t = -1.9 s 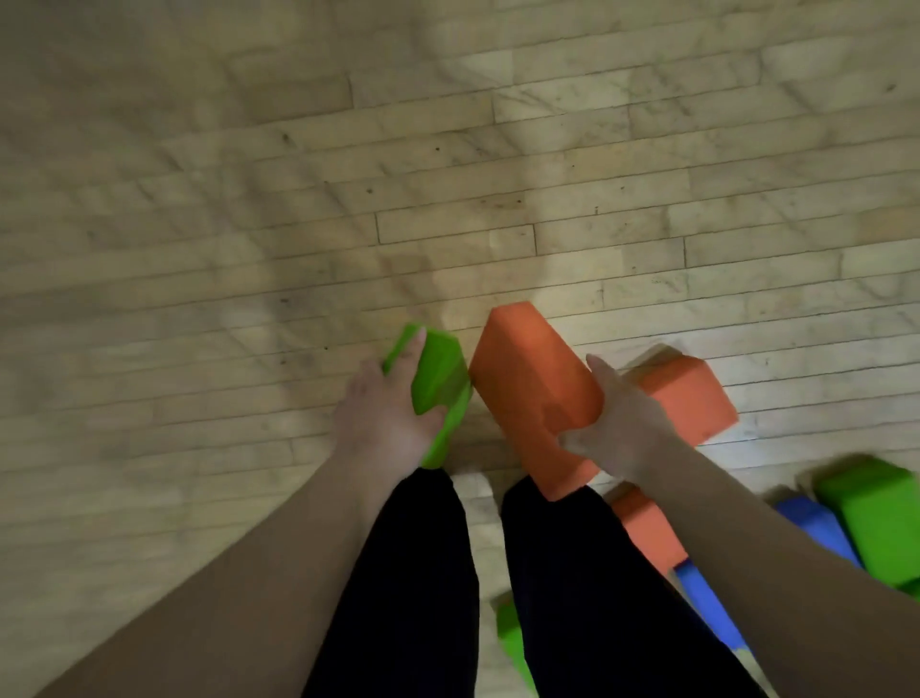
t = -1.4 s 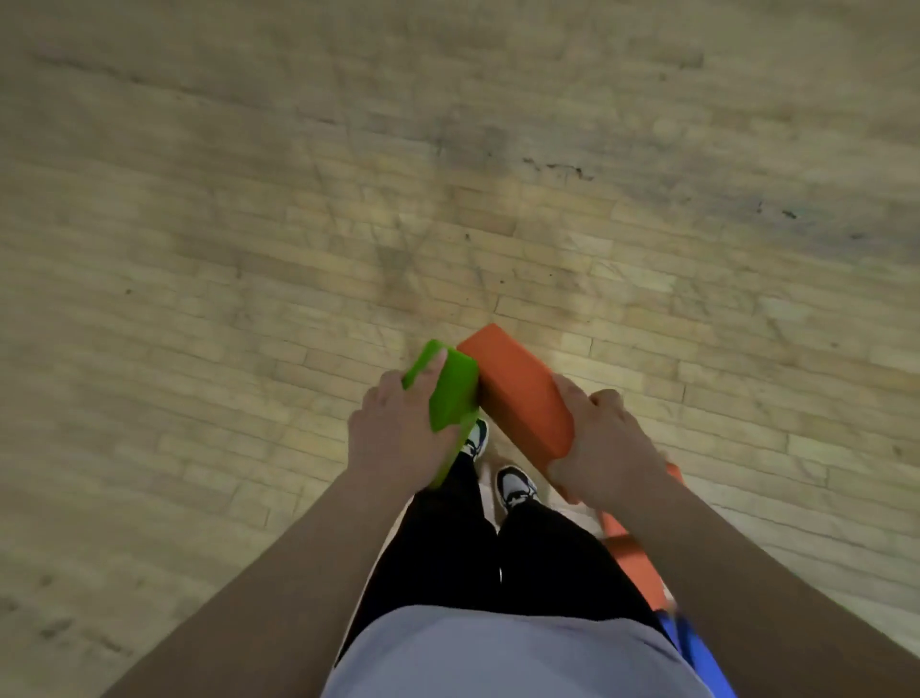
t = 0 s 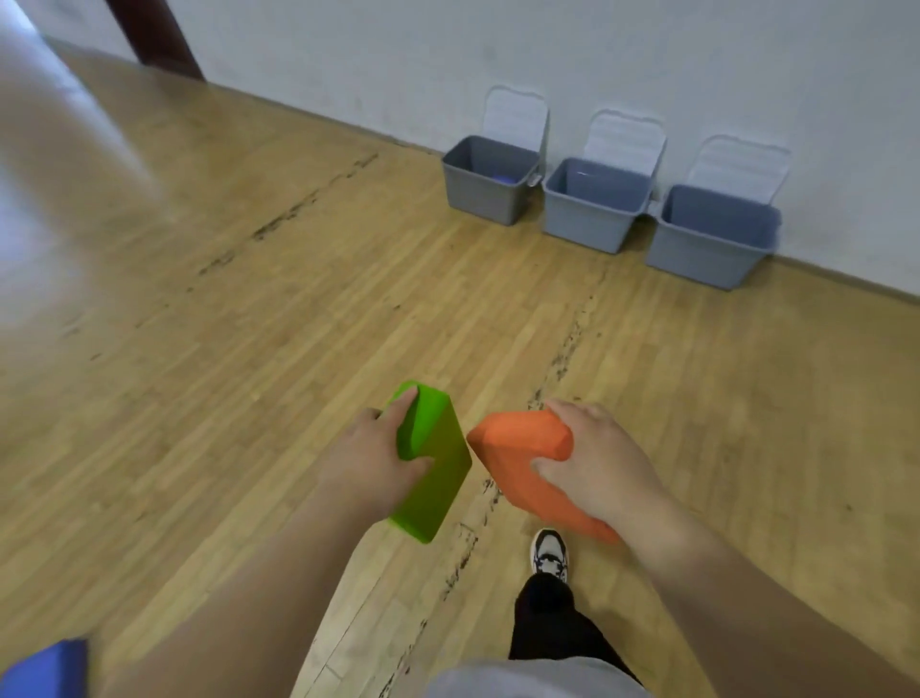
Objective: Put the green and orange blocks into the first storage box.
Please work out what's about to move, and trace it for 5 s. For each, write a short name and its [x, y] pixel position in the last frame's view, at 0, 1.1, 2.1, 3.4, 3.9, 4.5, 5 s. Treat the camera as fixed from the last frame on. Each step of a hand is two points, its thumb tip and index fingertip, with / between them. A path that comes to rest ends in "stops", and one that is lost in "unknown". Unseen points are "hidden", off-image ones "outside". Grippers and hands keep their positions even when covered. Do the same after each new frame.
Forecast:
green foam block: [430, 461] [404, 162] [436, 74] [470, 90] [491, 142] [497, 144] [496, 160]
orange foam block: [529, 468] [473, 186] [487, 99] [503, 129] [519, 167] [521, 157] [521, 157]
left hand: [431, 454]/[408, 380] [405, 158]/[395, 128] [436, 73]/[426, 60] [467, 93]/[472, 91] [489, 141]/[497, 140] [497, 147]/[506, 148] [495, 162]/[499, 159]
right hand: [532, 455]/[548, 392] [466, 157]/[485, 142] [484, 78]/[495, 74] [504, 121]/[517, 125] [504, 171]/[524, 167] [496, 149]/[516, 144] [498, 163]/[513, 161]

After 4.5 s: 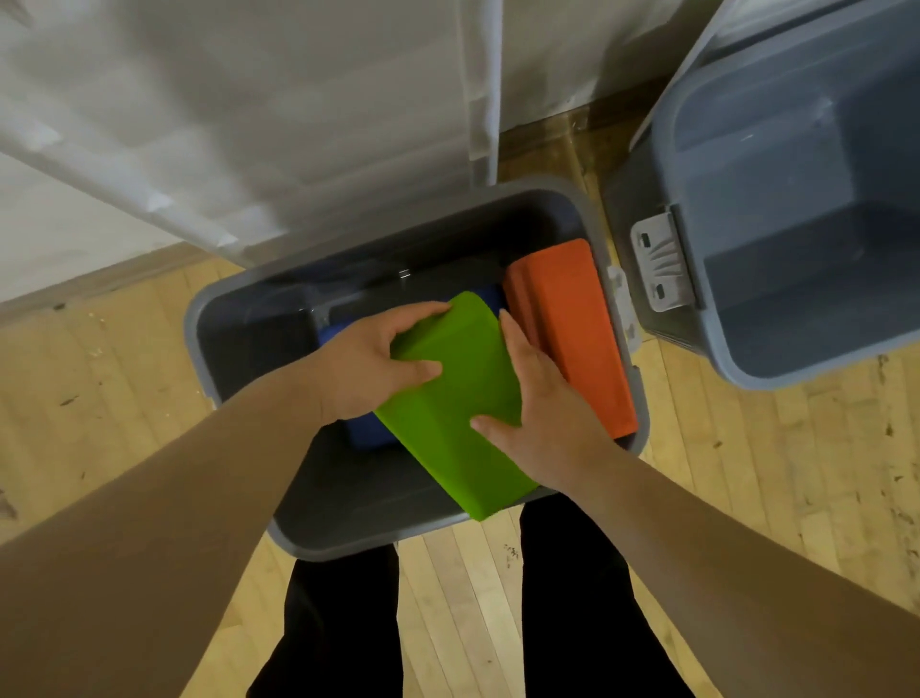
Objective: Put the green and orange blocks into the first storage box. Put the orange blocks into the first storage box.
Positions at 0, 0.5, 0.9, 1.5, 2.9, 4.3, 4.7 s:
green foam block: [460, 403] [466, 393] [470, 376] [443, 404] hidden hidden hidden
left hand: [435, 367]/[445, 307] [441, 363]/[412, 306] [448, 362]/[411, 308] [335, 498]/[293, 402] unknown
right hand: [470, 416]/[508, 306] [474, 382]/[501, 314] [480, 373]/[495, 317] [456, 527]/[487, 439] unknown

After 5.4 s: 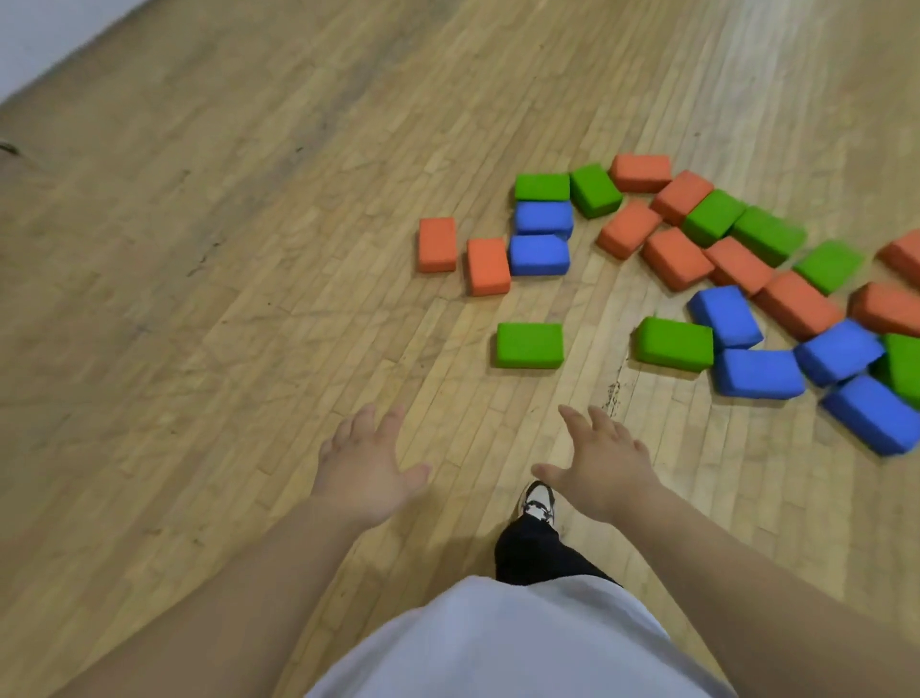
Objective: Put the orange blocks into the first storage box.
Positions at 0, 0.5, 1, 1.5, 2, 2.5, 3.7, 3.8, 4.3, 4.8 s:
orange foam block: [487, 266] [487, 266] [487, 266] [487, 266] [487, 266] [487, 254] [445, 227] [453, 214] [475, 150] [570, 198]
orange foam block: [437, 245] [437, 245] [437, 245] [437, 245] [437, 245] [437, 245] [416, 241] [419, 220] [418, 170] [511, 177]
left hand: [431, 458]/[395, 401] [473, 279]/[438, 246] [464, 148]/[448, 123] [475, 126]/[452, 110] [477, 221]/[462, 209] [483, 250]/[461, 234] [415, 213]/[395, 198] [417, 192]/[399, 174] [422, 124]/[413, 97] [526, 136]/[548, 98]
right hand: [534, 460]/[566, 400] [559, 269]/[577, 230] [531, 150]/[552, 128] [540, 114]/[547, 100] [503, 214]/[505, 200] [495, 245]/[494, 227] [440, 213]/[450, 206] [450, 202]/[460, 192] [469, 140]/[499, 125] [559, 185]/[609, 187]

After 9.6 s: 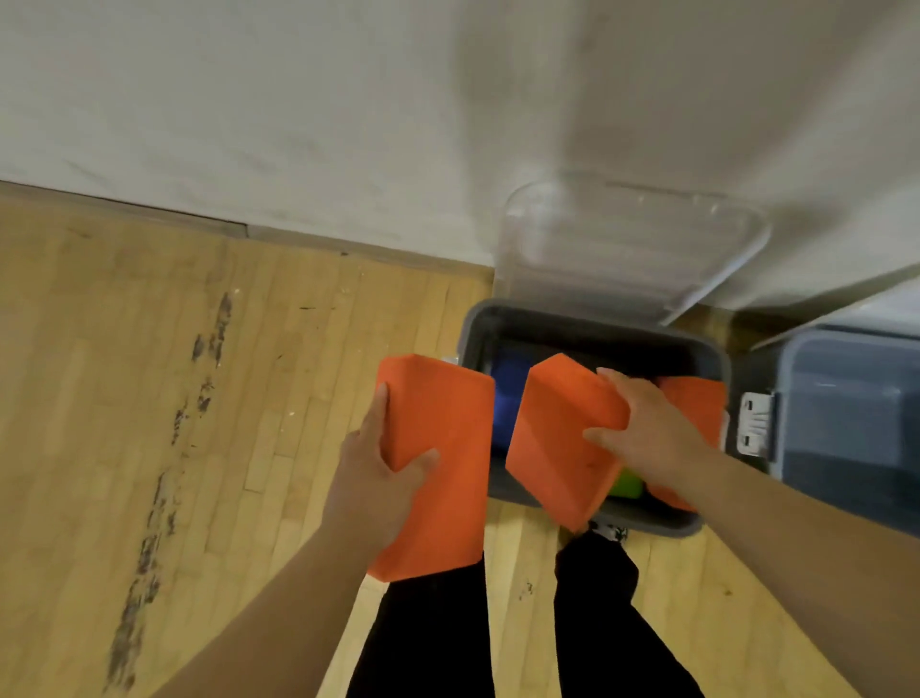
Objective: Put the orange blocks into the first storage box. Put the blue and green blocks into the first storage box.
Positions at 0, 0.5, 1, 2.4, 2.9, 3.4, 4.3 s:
orange foam block: [565, 440] [531, 396] [531, 396] hidden hidden hidden hidden
orange foam block: [436, 468] [466, 413] [614, 412] [662, 448] [662, 448] hidden hidden
left hand: [433, 444]/[373, 377] [459, 395]/[423, 354] [597, 405]/[577, 352] outside outside unknown
right hand: [582, 431]/[599, 367] [505, 421]/[529, 373] [631, 432]/[654, 391] outside outside outside unknown

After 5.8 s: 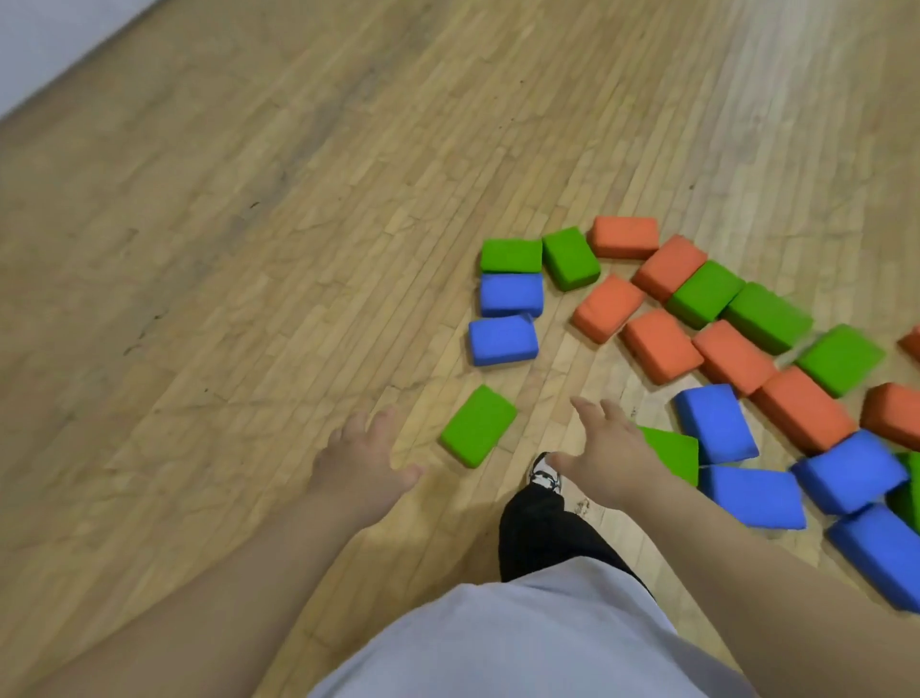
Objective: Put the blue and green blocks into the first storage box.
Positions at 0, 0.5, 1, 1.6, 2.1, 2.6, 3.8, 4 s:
blue foam block: [503, 340] [503, 340] [503, 340] [490, 338] [463, 325] [463, 325] [585, 308] [583, 377]
green foam block: [479, 425] [479, 425] [479, 425] [479, 425] [479, 425] [477, 403] [584, 387] [534, 466]
left hand: [423, 460]/[386, 400] [453, 292]/[437, 258] [468, 318]/[466, 294] [475, 336]/[465, 309] [461, 324]/[461, 297] [459, 324]/[459, 295] [590, 301]/[640, 267] [589, 367]/[669, 353]
right hand: [548, 455]/[577, 395] [539, 288]/[559, 260] [508, 327]/[523, 309] [496, 356]/[521, 338] [483, 402]/[507, 376] [482, 381]/[503, 362] [590, 374]/[668, 398] [538, 458]/[618, 527]

